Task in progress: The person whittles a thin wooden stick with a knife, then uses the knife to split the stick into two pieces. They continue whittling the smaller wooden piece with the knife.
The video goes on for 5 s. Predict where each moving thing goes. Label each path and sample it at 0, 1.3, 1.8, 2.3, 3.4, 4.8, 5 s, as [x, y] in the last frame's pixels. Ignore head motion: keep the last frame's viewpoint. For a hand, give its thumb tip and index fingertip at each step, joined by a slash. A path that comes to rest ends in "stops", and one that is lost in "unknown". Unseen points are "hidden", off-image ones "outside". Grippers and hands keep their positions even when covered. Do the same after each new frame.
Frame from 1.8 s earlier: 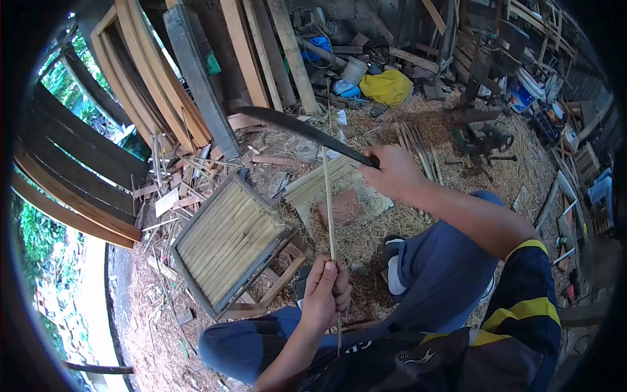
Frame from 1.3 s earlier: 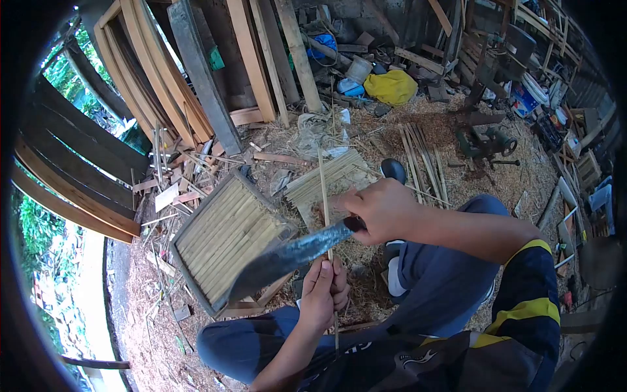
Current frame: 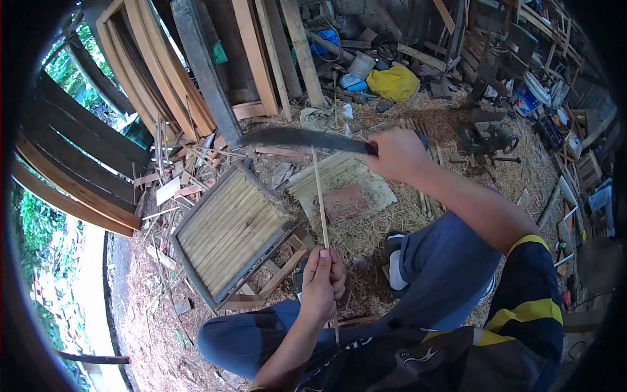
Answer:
large dark machete knife: [318, 140] [310, 230] [308, 234] [307, 223] [306, 234] [308, 191] [311, 206]
left hand: [323, 250]/[334, 260] [333, 252]/[342, 260] [333, 253]/[340, 263] [328, 252]/[340, 262] [334, 254]/[341, 264] [331, 256]/[337, 264] [336, 260]/[341, 267]
right hand: [369, 158]/[378, 151] [360, 207]/[366, 193] [358, 215]/[363, 202] [361, 207]/[364, 191] [360, 215]/[367, 202] [361, 200]/[363, 189] [360, 195]/[364, 185]

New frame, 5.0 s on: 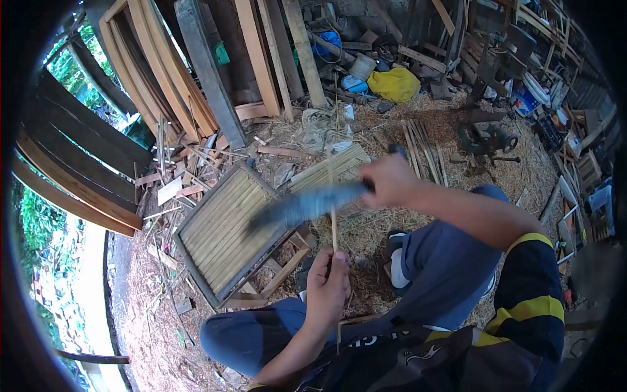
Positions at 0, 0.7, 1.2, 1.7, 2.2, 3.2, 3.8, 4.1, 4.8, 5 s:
large dark machete knife: [315, 202] [333, 116] [315, 189] [324, 174] [321, 174] [325, 161] [345, 124] [315, 223] [337, 130] [321, 159]
right hand: [363, 190]/[367, 181] [373, 149]/[380, 146] [363, 185]/[367, 172] [371, 180]/[379, 172] [369, 178]/[378, 172] [372, 172]/[380, 165] [384, 144]/[396, 141] [368, 211]/[374, 197] [376, 154]/[385, 149] [372, 174]/[379, 165]

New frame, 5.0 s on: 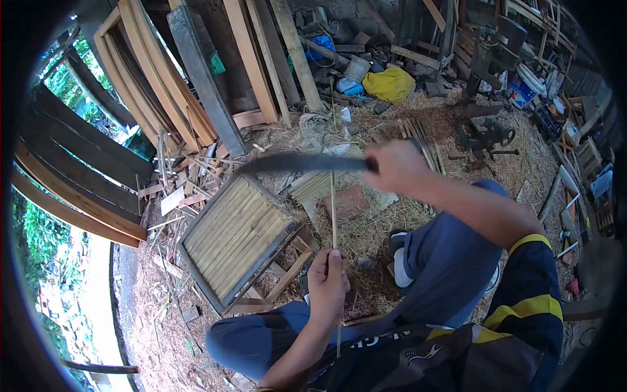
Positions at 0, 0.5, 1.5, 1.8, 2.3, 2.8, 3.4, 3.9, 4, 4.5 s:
large dark machete knife: [315, 163] [315, 169] [314, 162] [331, 125] [322, 140] [324, 142] [325, 128] [321, 134] [311, 173] [312, 163]
right hand: [367, 175]/[373, 166] [367, 177]/[375, 168] [367, 175]/[374, 167] [371, 148]/[380, 142] [367, 157]/[376, 151] [367, 165]/[377, 156] [370, 154]/[378, 149] [368, 159]/[375, 151] [364, 184]/[369, 175] [366, 177]/[369, 169]

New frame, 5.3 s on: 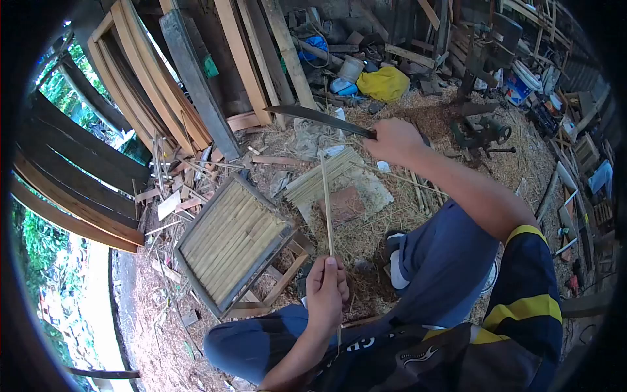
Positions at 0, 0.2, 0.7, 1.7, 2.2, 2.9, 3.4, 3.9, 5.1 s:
large dark machete knife: [331, 121] [308, 156] [373, 107] [330, 193] [343, 194] [326, 205] [339, 195] [335, 196] [293, 211]
thin pale wooden stick: [331, 246] [325, 244] [324, 243] [253, 189] [256, 194] [212, 208] [193, 209] [210, 217] [177, 233]
left hand: [328, 257]/[339, 267] [324, 255]/[335, 265] [318, 256]/[331, 271] [241, 232]/[281, 242] [173, 190]/[188, 162] [116, 167]/[123, 158] [80, 185]/[71, 158] [120, 203]/[107, 184] [126, 202]/[112, 183]
right hand: [367, 149]/[376, 148] [357, 175]/[362, 165] [377, 124]/[385, 137] [320, 277]/[335, 273] [325, 274]/[338, 267] [321, 275]/[335, 269] [332, 251]/[341, 254] [331, 251]/[337, 254] [313, 261]/[317, 266]

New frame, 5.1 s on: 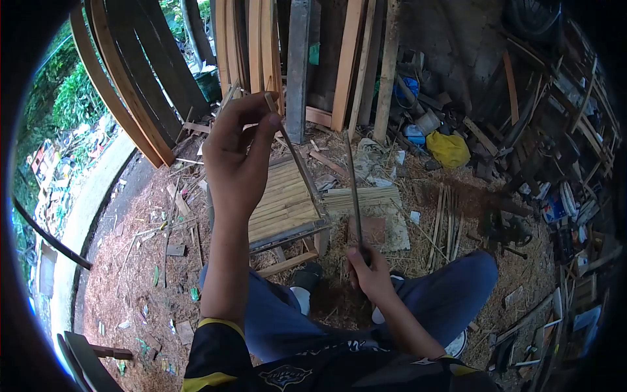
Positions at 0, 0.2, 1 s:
large dark machete knife: [356, 206] [341, 183] [267, 189]
thin pale wooden stick: [299, 167] [307, 173] [304, 218]
left hand: [272, 120]/[266, 98] [279, 134]/[272, 110] [259, 226]/[240, 213]
right hand: [351, 250]/[348, 256] [353, 237]/[341, 252] [311, 251]/[315, 270]

